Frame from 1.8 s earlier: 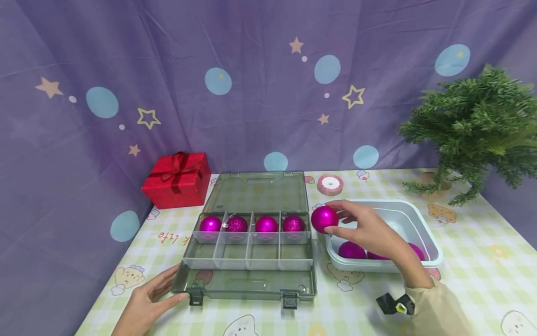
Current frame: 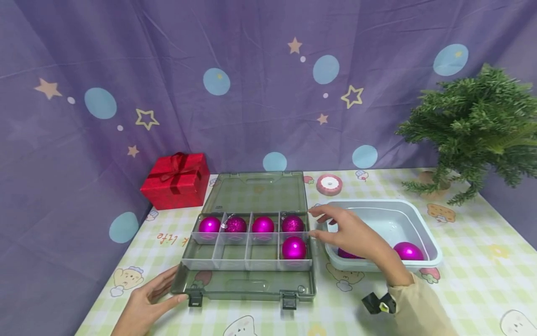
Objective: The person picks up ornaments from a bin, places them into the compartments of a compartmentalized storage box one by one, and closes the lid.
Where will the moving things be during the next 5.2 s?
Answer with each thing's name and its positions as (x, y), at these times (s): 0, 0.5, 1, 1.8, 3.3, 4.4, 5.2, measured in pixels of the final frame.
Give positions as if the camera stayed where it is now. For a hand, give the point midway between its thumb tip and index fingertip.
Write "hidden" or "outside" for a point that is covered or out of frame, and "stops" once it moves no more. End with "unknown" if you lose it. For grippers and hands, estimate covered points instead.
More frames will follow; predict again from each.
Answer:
magenta ball ornament: (347, 254) (347, 254) (347, 254) (350, 251) (337, 222) (295, 225) (268, 235)
right hand: (302, 223) (328, 218) (340, 229) (342, 244) (330, 218) (285, 222) (258, 232)

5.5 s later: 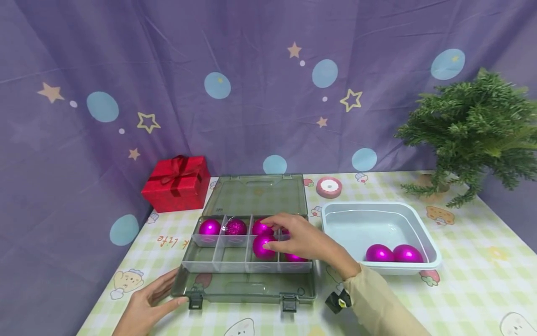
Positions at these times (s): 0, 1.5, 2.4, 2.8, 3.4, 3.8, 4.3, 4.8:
magenta ball ornament: (379, 254) (379, 254) (378, 253) (376, 252) (361, 230) (345, 226) (315, 228) (287, 228)
right hand: (257, 235) (354, 230) (368, 249) (368, 248) (356, 225) (340, 221) (310, 222) (281, 222)

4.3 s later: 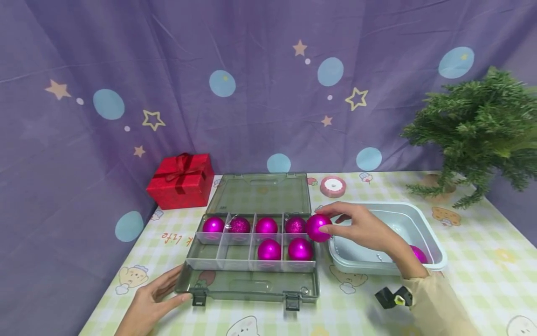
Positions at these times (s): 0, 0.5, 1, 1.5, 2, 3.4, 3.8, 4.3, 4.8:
magenta ball ornament: (319, 228) (291, 227) (265, 228) (248, 232) (239, 234) (239, 250) stops
right hand: (314, 221) (285, 221) (259, 224) (241, 227) (232, 229) (305, 217) (338, 218) (368, 224) (389, 237)

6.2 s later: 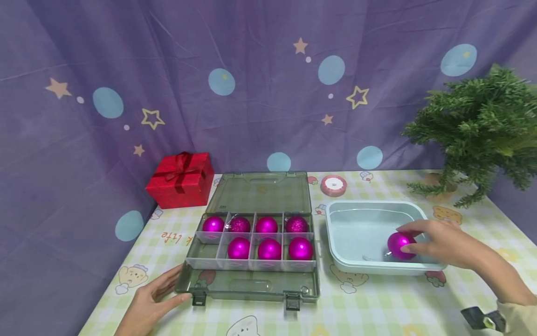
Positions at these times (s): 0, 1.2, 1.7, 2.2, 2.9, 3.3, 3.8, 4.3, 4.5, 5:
magenta ball ornament: (401, 245) (352, 221) (318, 222) (286, 218) (246, 221) (232, 226) (216, 231) (211, 235) (210, 235) (205, 245)
right hand: (393, 241) (348, 217) (313, 217) (281, 213) (239, 218) (223, 223) (208, 228) (202, 231) (200, 231) (197, 230)

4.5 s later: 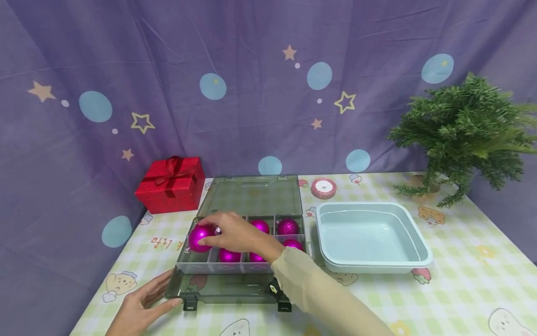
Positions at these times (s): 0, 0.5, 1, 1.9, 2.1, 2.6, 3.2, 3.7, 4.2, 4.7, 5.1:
magenta ball ornament: (201, 239) (197, 249) stops
translucent gray storage box lid: (251, 196) (251, 196) (251, 196) (251, 196) (251, 196) (251, 196) (251, 196) (251, 185) (249, 177) (246, 182) (244, 192)
left hand: (173, 281) (174, 281) (174, 281) (168, 207) (177, 193) (190, 194) (190, 188) (187, 183) (180, 171) (170, 174) (168, 185)
right hand: (191, 234) (188, 234) (208, 219) (299, 175) (301, 177) (298, 182) (290, 183) (291, 174) (298, 164) (296, 168) (300, 183)

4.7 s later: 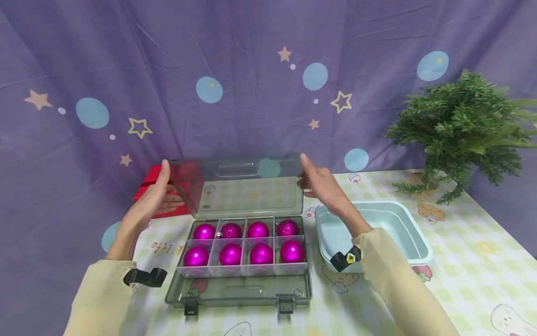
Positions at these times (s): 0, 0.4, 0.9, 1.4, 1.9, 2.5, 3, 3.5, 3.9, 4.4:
translucent gray storage box lid: (243, 184) (241, 194) (240, 216) (241, 241) (242, 255) stops
left hand: (168, 178) (166, 189) (161, 222) (164, 249) (168, 269) (171, 274) (171, 274) (171, 274) (171, 274) (175, 277)
right hand: (294, 169) (298, 184) (296, 209) (300, 239) (299, 263) (297, 275) (297, 278) (296, 279) (296, 280) (294, 284)

